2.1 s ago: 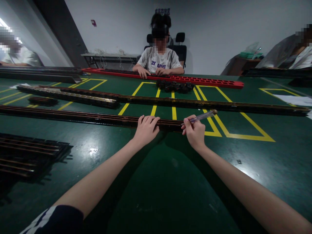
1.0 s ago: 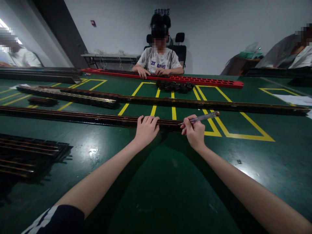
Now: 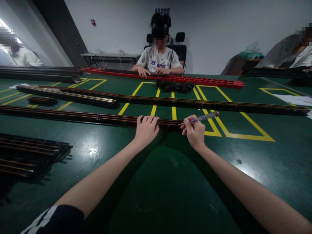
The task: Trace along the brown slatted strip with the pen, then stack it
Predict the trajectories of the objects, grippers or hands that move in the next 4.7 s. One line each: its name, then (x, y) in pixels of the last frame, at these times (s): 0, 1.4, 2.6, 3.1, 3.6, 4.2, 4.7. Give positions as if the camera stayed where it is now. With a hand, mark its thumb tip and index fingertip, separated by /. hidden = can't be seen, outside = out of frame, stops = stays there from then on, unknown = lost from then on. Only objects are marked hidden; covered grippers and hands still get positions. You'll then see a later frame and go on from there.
clear purple pen-like tester: (202, 118) (200, 117) (201, 117) (202, 117) (199, 123) (182, 132) (180, 130)
left hand: (157, 124)/(159, 119) (151, 124)/(158, 118) (149, 123)/(156, 118) (149, 123)/(156, 118) (156, 124)/(156, 118) (156, 125)/(157, 118) (158, 125)/(158, 117)
right hand: (184, 118)/(184, 124) (182, 118)/(182, 124) (182, 118)/(183, 123) (184, 118)/(184, 123) (183, 118)/(183, 120) (172, 127)/(176, 127) (175, 127)/(178, 126)

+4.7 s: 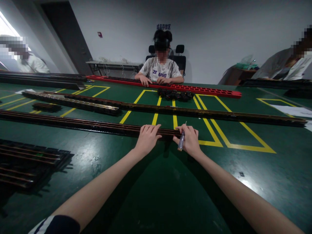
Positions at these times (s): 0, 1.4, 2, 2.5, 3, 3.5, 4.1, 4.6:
long brown slatted strip: (85, 125) (100, 126) (102, 126) (110, 126) (114, 127) (116, 128) (125, 128) (130, 129)
right hand: (177, 136)/(180, 136) (183, 136)/(181, 132) (180, 136)/(180, 134) (180, 137)/(180, 134) (184, 136)/(182, 136) (178, 136)/(181, 135) (182, 137)/(180, 136) (184, 136)/(182, 135)

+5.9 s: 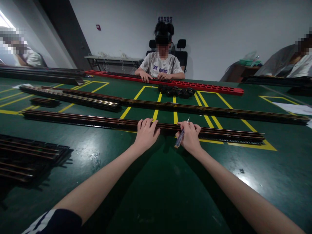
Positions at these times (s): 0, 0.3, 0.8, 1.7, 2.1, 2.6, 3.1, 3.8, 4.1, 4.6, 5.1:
long brown slatted strip: (139, 126) (140, 126) (149, 127) (157, 128) (158, 129) (167, 129) (168, 129) (173, 130) (174, 130) (182, 131) (183, 131)
right hand: (179, 133)/(180, 131) (180, 133)/(181, 130) (181, 134)/(182, 132) (181, 133)/(181, 132) (179, 133)/(181, 131) (187, 133)/(184, 131) (180, 133)/(181, 132) (179, 135)/(179, 133) (178, 133)/(179, 133) (182, 135)/(181, 133) (178, 133)/(179, 132)

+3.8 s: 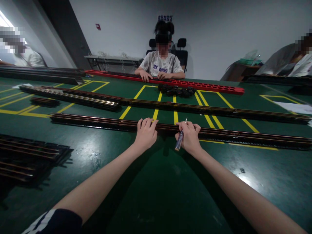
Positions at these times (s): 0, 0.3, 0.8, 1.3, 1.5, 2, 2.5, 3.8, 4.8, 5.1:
long brown slatted strip: (174, 129) (174, 129) (182, 131) (183, 131) (184, 131) (187, 132) (195, 133) (198, 133) (206, 134) (213, 135)
left hand: (154, 129)/(157, 121) (153, 130)/(157, 121) (152, 130)/(157, 121) (149, 129)/(156, 123) (149, 129)/(158, 124) (149, 129)/(159, 124) (149, 129)/(155, 122) (148, 128)/(157, 122) (143, 125)/(150, 121) (144, 125)/(151, 121)
right hand: (179, 134)/(180, 133) (178, 133)/(179, 132) (182, 134)/(181, 133) (178, 133)/(179, 132) (178, 132)/(179, 132) (179, 133)/(179, 131) (187, 134)/(183, 130) (179, 132)/(181, 131) (179, 132)/(179, 131) (185, 133)/(179, 131)

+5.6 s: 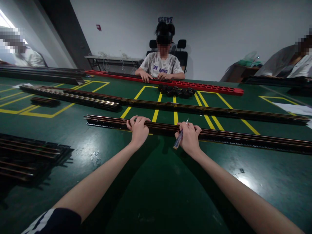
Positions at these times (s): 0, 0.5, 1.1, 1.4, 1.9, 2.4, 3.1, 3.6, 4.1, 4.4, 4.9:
long brown slatted strip: (212, 135) (217, 136) (216, 136) (216, 136) (216, 136) (217, 137) (225, 137) (227, 137) (229, 138) (230, 137) (235, 138)
left hand: (144, 126)/(151, 122) (141, 126)/(140, 114) (140, 125)/(133, 114) (140, 125)/(135, 113) (140, 125)/(140, 116) (141, 122)/(149, 123) (145, 123)/(152, 123) (149, 125)/(154, 124) (153, 127)/(158, 123) (153, 127)/(158, 123) (155, 126)/(158, 122)

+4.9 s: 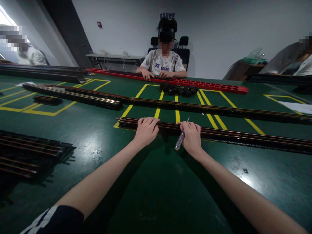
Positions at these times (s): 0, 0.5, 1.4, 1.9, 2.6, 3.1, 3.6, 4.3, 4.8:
long brown slatted strip: (239, 138) (238, 138) (241, 138) (240, 138) (234, 135) (228, 135) (211, 133) (195, 132) (195, 132)
clear purple pen-like tester: (181, 139) (180, 139) (179, 139) (181, 138) (182, 138) (186, 133) (161, 98) (145, 104) (144, 106)
left hand: (157, 125)/(160, 121) (158, 125)/(159, 122) (158, 124)/(158, 121) (146, 118)/(149, 115) (124, 115)/(128, 119) stops
right hand: (185, 132)/(179, 132) (179, 131)/(179, 132) (182, 133)/(178, 132) (182, 132)/(178, 131) (182, 133)/(179, 131) (177, 124)/(179, 127) (146, 95)/(147, 107) (132, 108)/(138, 111) (134, 110)/(135, 112)

